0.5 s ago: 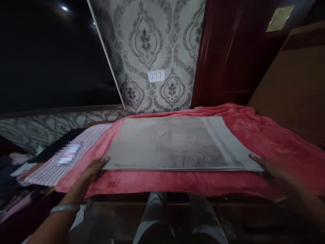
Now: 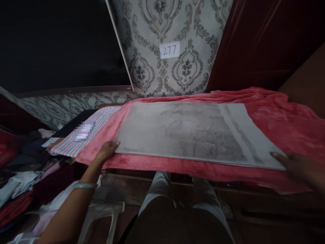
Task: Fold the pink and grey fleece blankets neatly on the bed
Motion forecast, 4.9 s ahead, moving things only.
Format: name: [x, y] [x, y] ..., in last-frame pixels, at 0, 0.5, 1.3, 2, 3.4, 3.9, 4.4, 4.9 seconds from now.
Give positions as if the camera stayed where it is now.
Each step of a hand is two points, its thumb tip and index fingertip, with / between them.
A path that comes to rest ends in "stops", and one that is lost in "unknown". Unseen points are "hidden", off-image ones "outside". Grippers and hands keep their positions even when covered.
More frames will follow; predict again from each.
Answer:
grey fleece towel: [188, 134] [188, 134] [186, 132] [186, 132] [177, 127] [177, 131] [177, 134] [182, 125]
left hand: [120, 141]/[116, 147] [133, 152]/[133, 145] [161, 149]/[162, 136] [160, 152]/[160, 138] [134, 104]/[130, 103] unknown

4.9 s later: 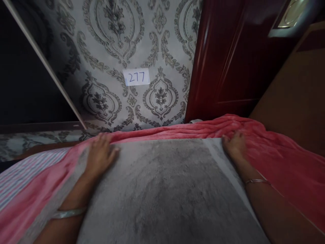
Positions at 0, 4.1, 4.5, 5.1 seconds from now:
grey fleece towel: [168, 193] [154, 197] [158, 192] outside
right hand: [221, 134]/[226, 131] [302, 216]/[297, 213] [309, 222]/[301, 213] outside/[142, 219]

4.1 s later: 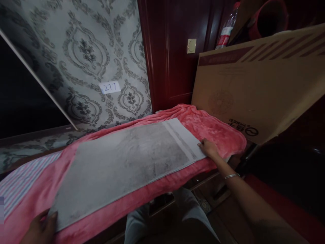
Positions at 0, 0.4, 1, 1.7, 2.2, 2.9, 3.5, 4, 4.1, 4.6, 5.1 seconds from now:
grey fleece towel: [136, 161] [139, 158] [145, 158] [159, 154] [160, 152] [163, 151] [164, 151] [166, 149] [167, 149] [165, 152] [165, 152]
right hand: [200, 143]/[201, 144] [200, 144]/[201, 143] [133, 177]/[128, 164] [151, 145]/[145, 146] [150, 143]/[147, 142] [148, 140]/[145, 131] [146, 136]/[147, 136] [147, 137]/[149, 133] [147, 139]/[148, 133] [131, 141]/[128, 133] [119, 148]/[118, 141]

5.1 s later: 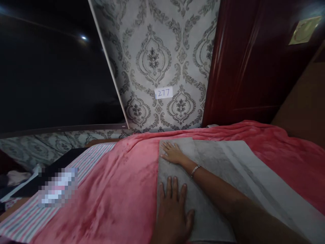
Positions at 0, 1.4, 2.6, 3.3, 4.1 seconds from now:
grey fleece towel: [218, 186] [218, 184] [203, 195] [195, 183] [192, 177]
left hand: [190, 211]/[185, 185] [214, 214]/[212, 189] [180, 169]/[185, 166] [183, 153]/[176, 143] [172, 157]/[171, 146]
right hand: [160, 156]/[160, 146] [314, 201]/[309, 195] [218, 182]/[208, 175] [209, 225]/[186, 196] [193, 223]/[179, 197]

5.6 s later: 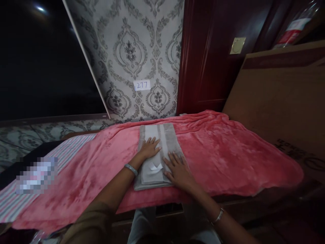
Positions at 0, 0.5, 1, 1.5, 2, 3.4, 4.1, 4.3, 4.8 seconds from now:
grey fleece towel: [160, 155] [160, 155] [160, 155] [160, 155] [160, 155] [162, 154] [162, 163] [162, 164] [163, 174]
left hand: [160, 147]/[160, 141] [171, 140]/[172, 134] [166, 135]/[166, 130] [167, 141]/[167, 135] [155, 169]/[159, 159] [139, 182]/[149, 171] [142, 201]/[149, 182] [145, 196]/[151, 179] [142, 208]/[149, 190]
right hand: [164, 173]/[163, 159] [162, 173]/[159, 158] [164, 176]/[159, 158] [163, 172]/[160, 159] [168, 175]/[163, 165] [189, 177]/[179, 165] [191, 189]/[183, 176] [189, 187]/[183, 171] [193, 195]/[188, 179]

